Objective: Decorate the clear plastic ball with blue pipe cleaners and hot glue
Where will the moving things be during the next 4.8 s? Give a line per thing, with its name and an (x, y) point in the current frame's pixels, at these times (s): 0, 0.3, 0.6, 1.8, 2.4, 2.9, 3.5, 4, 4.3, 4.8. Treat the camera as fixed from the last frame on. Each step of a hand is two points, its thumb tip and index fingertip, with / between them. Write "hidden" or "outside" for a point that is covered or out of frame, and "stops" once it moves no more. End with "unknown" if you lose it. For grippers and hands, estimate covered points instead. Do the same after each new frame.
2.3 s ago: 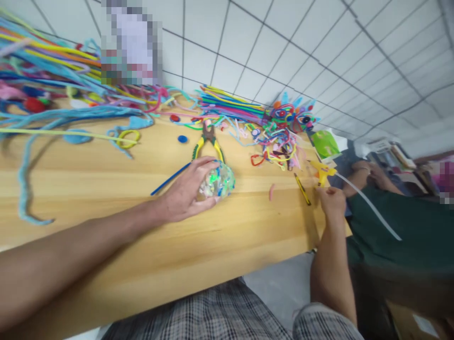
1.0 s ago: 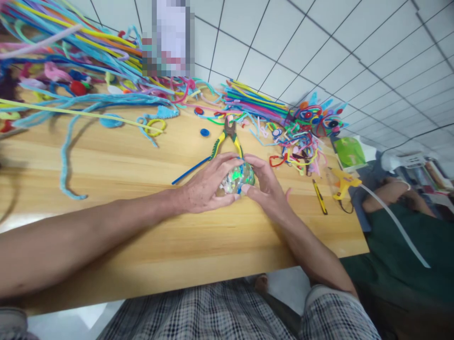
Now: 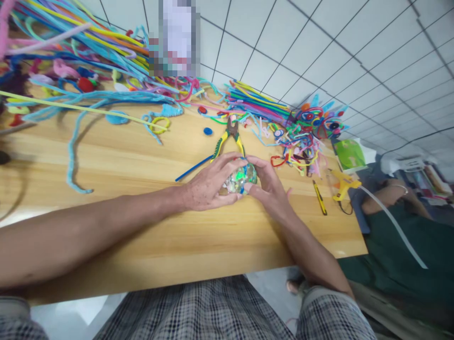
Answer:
small scissors: hidden hidden hidden hidden hidden hidden hidden (305, 166) (317, 170) (321, 148)
right hand: (241, 185)/(246, 160) (241, 186)/(245, 161) (241, 187)/(245, 162) (306, 168)/(304, 180) (314, 187)/(316, 185) (300, 164)/(292, 164) (292, 164)/(287, 164) (304, 171)/(302, 174) (332, 154)/(327, 162) (337, 139)/(319, 149)

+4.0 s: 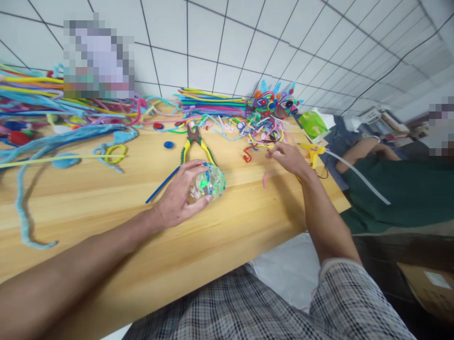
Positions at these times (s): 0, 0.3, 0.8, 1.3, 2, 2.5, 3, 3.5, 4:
small scissors: (272, 148) (282, 149) (276, 129) (229, 179) (225, 184) stops
right hand: (272, 153)/(271, 156) (289, 131)/(287, 139) (284, 117)/(277, 130) (227, 179)/(233, 178) (220, 184)/(229, 184) stops

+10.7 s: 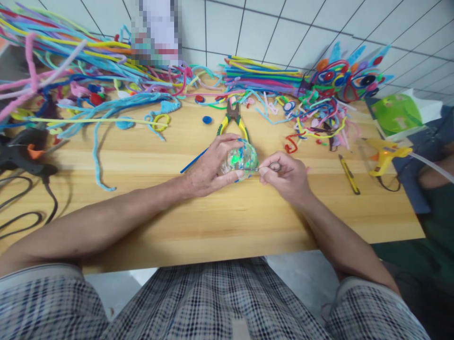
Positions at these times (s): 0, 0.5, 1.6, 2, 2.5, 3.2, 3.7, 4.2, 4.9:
small scissors: (259, 170) (258, 170) (322, 142) (297, 144) (284, 154) (289, 155) (294, 158) (291, 159) (290, 165)
right hand: (258, 169)/(260, 171) (257, 169)/(259, 171) (320, 137)/(324, 139) (303, 142)/(295, 137) (284, 151)/(282, 149) (286, 149)/(291, 146) (293, 146)/(292, 152) (291, 145)/(287, 150) (286, 146)/(290, 159)

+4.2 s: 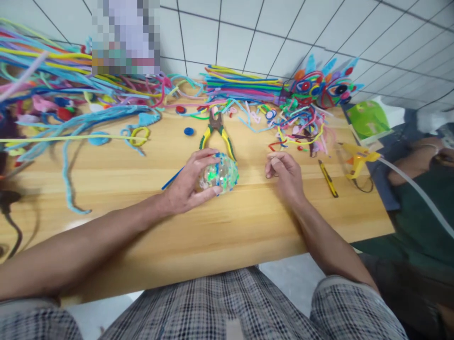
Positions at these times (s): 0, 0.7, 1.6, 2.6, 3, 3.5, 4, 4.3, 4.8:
small scissors: (271, 169) (270, 174) (272, 171) (288, 176) stops
right hand: (269, 156)/(267, 160) (265, 158)/(270, 169) (271, 155)/(270, 164) (323, 144)/(314, 151) (303, 149)/(303, 152) (243, 184)/(251, 170) (236, 182)/(240, 165) (221, 198)/(233, 160) (218, 199)/(228, 160)

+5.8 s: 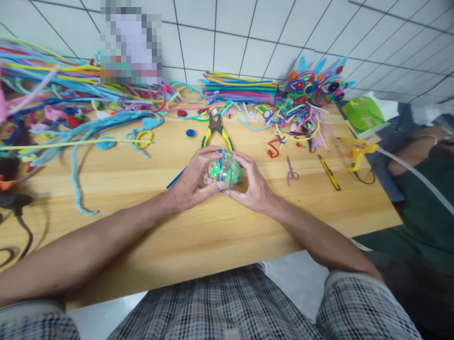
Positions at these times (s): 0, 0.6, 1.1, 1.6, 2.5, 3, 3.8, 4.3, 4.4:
clear plastic ball with decorations: (223, 171) (225, 170) (227, 170) (227, 169) (227, 140) (221, 137) stops
bent dark blue pipe cleaner: hidden hidden hidden hidden hidden hidden (62, 115) outside (26, 56)
left hand: (224, 187)/(224, 156) (227, 196)/(222, 151) (225, 188)/(226, 155) (226, 187)/(222, 149) (217, 165)/(201, 132) (209, 156)/(203, 128) (93, 113)/(60, 118) outside (20, 52)/(22, 80)
right hand: (222, 192)/(230, 155) (223, 192)/(232, 155) (224, 190)/(232, 155) (226, 186)/(232, 153) (223, 153)/(233, 126) (254, 161)/(260, 143) (256, 163)/(256, 158) stops

